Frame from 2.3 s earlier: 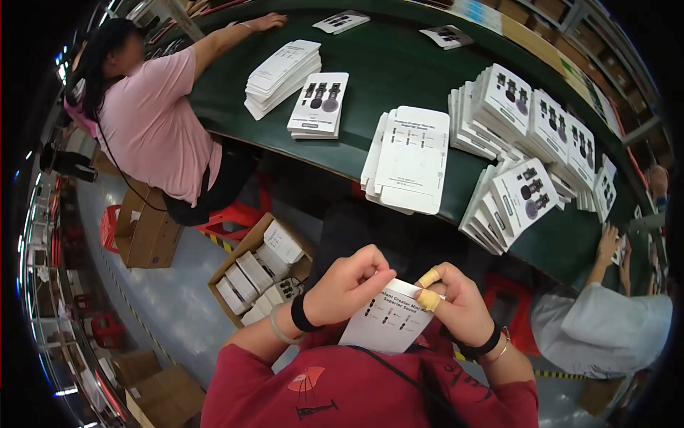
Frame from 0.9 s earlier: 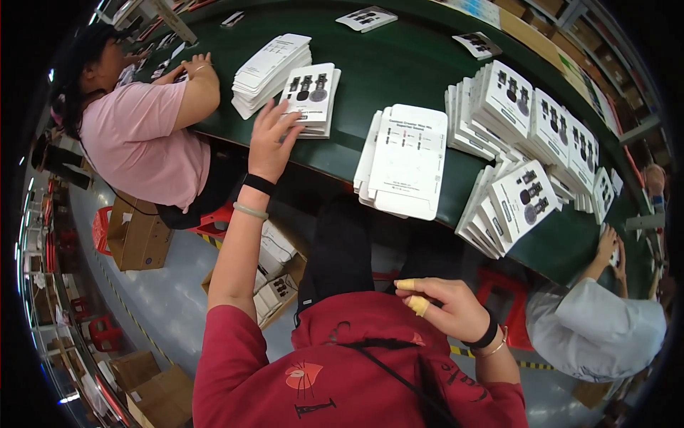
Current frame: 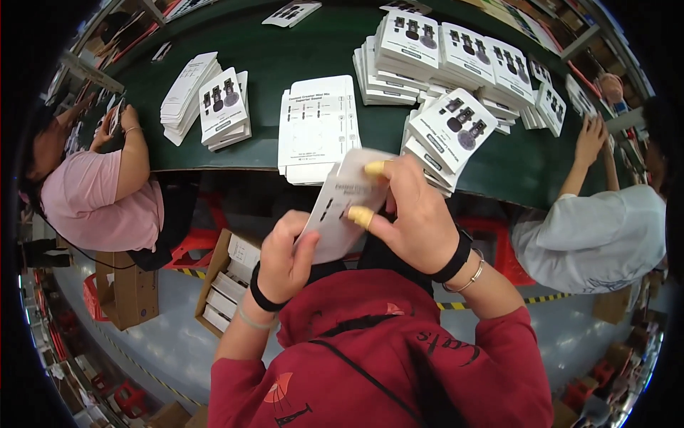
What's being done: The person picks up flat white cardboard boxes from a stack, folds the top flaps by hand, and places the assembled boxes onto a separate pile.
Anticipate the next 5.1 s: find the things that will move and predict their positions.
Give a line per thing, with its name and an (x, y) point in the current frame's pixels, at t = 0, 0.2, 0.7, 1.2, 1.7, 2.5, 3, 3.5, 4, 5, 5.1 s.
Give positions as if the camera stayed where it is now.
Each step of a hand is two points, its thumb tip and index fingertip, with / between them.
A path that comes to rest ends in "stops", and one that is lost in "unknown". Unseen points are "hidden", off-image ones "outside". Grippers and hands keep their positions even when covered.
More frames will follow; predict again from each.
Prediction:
white microphone box: (344, 205) (343, 252) (342, 279) (352, 281) (339, 290) (339, 299) (236, 192) (232, 114) (235, 114) hidden hidden
stack of assembled white boxes: (447, 137) (447, 137) (447, 137) (447, 137) (447, 137) (447, 137) (447, 137) (447, 137) (448, 139) (232, 93) (233, 93)
left hand: (316, 236)/(313, 225) (334, 281)/(339, 244) (338, 306)/(365, 261) (325, 272)/(314, 242) (325, 268)/(311, 238) (324, 277)/(320, 269) (194, 215)/(169, 187) (226, 145)/(223, 130) (424, 140)/(419, 135) (201, 102)/(208, 97) (201, 102)/(209, 97)
right hand: (367, 203)/(372, 178) (363, 251)/(365, 226) (377, 275)/(378, 256) (387, 254)/(371, 228) (363, 282)/(340, 262) (361, 271)/(351, 268) (383, 252)/(372, 237) (484, 192)/(473, 177) (464, 165)/(465, 146) (226, 97)/(262, 79) (228, 96)/(266, 79)

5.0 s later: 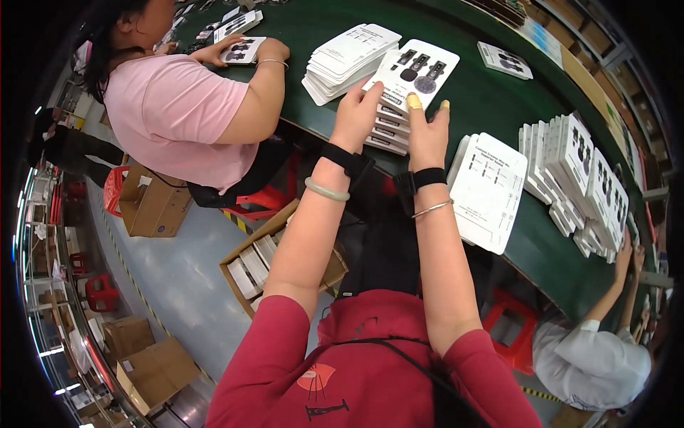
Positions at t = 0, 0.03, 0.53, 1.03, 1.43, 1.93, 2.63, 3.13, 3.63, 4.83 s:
white microphone box: (488, 189) (488, 189) (488, 189) (478, 185) (488, 184) (470, 307) (466, 323) (470, 325) (469, 329) (464, 338)
left hand: (378, 82)/(379, 78) (379, 82)/(379, 78) (363, 73)/(360, 73) (448, 166)/(433, 147) (454, 167)/(451, 161) (460, 326)/(480, 301) (458, 344)/(478, 320) (454, 313)/(456, 278) (453, 313)/(459, 289) (462, 306)/(460, 306)
right hand: (408, 95)/(439, 97) (412, 96)/(443, 99) (441, 194)/(470, 148) (502, 237)/(516, 212) (524, 250)/(540, 227) (494, 302)/(506, 293) (489, 328)/(497, 318) (506, 320)/(503, 296) (498, 317)/(491, 294) (485, 322)/(482, 314)

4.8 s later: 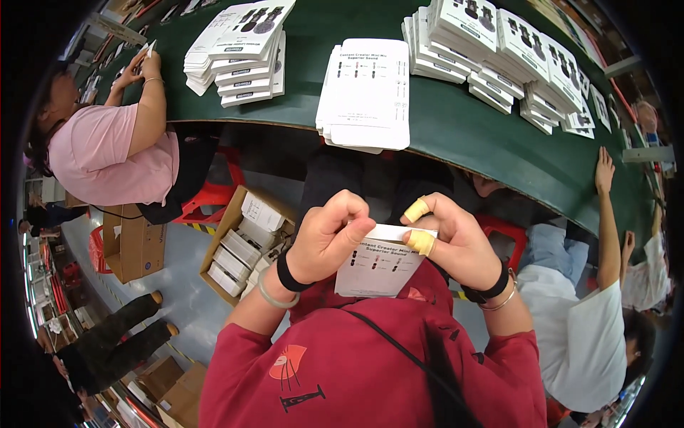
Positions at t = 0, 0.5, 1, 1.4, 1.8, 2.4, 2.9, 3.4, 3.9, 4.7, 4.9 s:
white microphone box: (382, 260) (380, 257) (403, 257) (482, 140) stops
white microphone box: (367, 92) (367, 92) (367, 92) (365, 91) (350, 85) (426, 192) (390, 240) (390, 241) (394, 253) (352, 306) (336, 318)
left hand: (369, 222)/(366, 223) (374, 212)/(362, 214) (385, 200)/(368, 184) (351, 86)/(337, 77) (317, 76)/(316, 76) (387, 205)/(391, 197) (373, 279)/(414, 233) (376, 252)/(382, 221) (372, 240)/(375, 209) (357, 275)/(352, 237) (345, 283)/(351, 256)
right hand: (408, 234)/(403, 225) (407, 232)/(412, 225) (436, 259)/(429, 235) (488, 182)/(492, 164) (475, 184)/(476, 169) (452, 194)/(465, 170) (428, 246)/(437, 228) (420, 249)/(421, 235) (430, 220)/(407, 195) (395, 299)/(383, 265) (384, 303)/(375, 272)

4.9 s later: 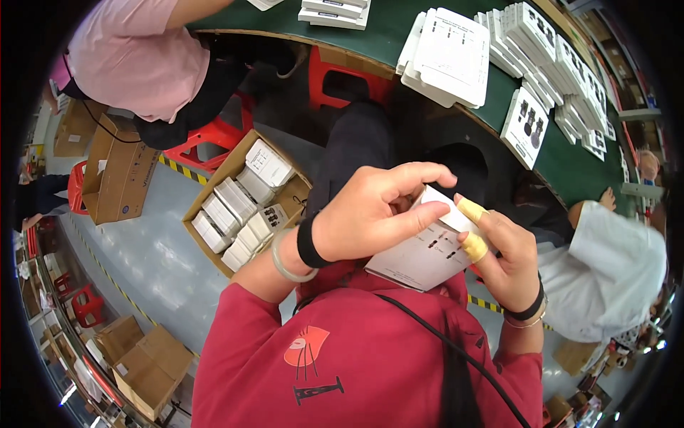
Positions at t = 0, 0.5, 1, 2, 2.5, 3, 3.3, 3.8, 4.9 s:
white microphone box: (425, 244) (433, 260) (434, 277) (542, 126) (552, 115) stops
white microphone box: (452, 57) (452, 57) (452, 57) (438, 51) (499, 111) (457, 191) (456, 196) (458, 197) (465, 220)
left hand: (434, 206)/(447, 176) (447, 205)/(442, 207) (442, 236)/(429, 232) (431, 41)/(400, 27) (475, 100)/(468, 96) (462, 219)/(482, 192) (458, 222)/(481, 203) (461, 184)/(457, 142) (465, 193)/(464, 152)
right hand: (464, 239)/(460, 204) (480, 234)/(460, 212) (478, 249)/(470, 241) (540, 164)/(548, 148) (532, 145)/(547, 126) (498, 184)/(514, 167) (495, 203)/(503, 192) (505, 200)/(507, 177) (511, 212)/(503, 190)

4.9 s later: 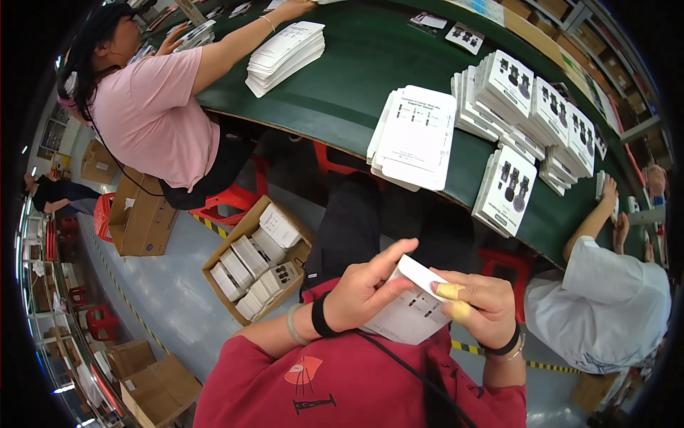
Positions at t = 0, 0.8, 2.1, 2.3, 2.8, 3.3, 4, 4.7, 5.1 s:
white microphone box: (415, 302) (412, 308) (535, 201) (516, 189) (507, 188) (406, 98) (315, 88) stops
white microphone box: (416, 136) (416, 136) (416, 136) (411, 132) (415, 130) (415, 130) (415, 130) (406, 133) (395, 219)
left hand: (408, 282)/(410, 246) (422, 267)/(416, 265) (403, 140)/(383, 109) (396, 128)/(372, 104) (482, 184)/(474, 156) (377, 118)/(375, 91) (379, 107)/(365, 98) (385, 112)/(379, 111) (385, 235)/(417, 209)
right hand: (447, 300)/(436, 283) (451, 284)/(436, 269) (538, 252)/(552, 236) (513, 232)/(520, 218) (526, 211)/(532, 198) (417, 164)/(444, 119) (355, 195)/(351, 157) (436, 147)/(432, 130) (422, 212)/(434, 198)

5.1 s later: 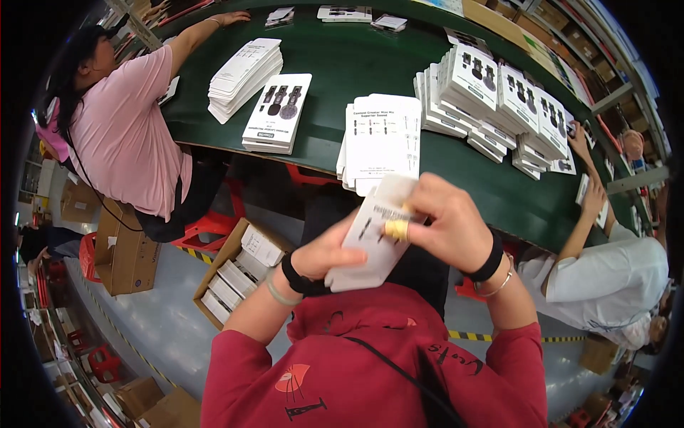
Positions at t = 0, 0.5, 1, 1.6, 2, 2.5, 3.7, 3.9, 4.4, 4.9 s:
white microphone box: (372, 235) (367, 276) (373, 280) (368, 290) (363, 294) (361, 296) (272, 104) stops
white microphone box: (385, 137) (385, 137) (385, 137) (385, 137) (385, 137) (385, 137) (382, 145) (360, 124) (378, 249) (379, 277)
left hand: (363, 254)/(392, 221) (363, 292)/(382, 265) (345, 271)/(340, 239) (343, 268)/(341, 239) (349, 260)/(357, 249) (355, 274)/(347, 265) (356, 151)/(345, 137) (351, 131)/(342, 118) (365, 280)/(387, 245) (368, 302)/(387, 269)
right hand: (397, 225)/(408, 208) (397, 275)/(403, 263) (420, 260)/(414, 234) (390, 276)/(378, 256) (389, 276)/(375, 261) (386, 284)/(382, 273) (406, 227)/(394, 217) (416, 215)/(406, 202) (403, 241)/(418, 228) (403, 283)/(412, 271)

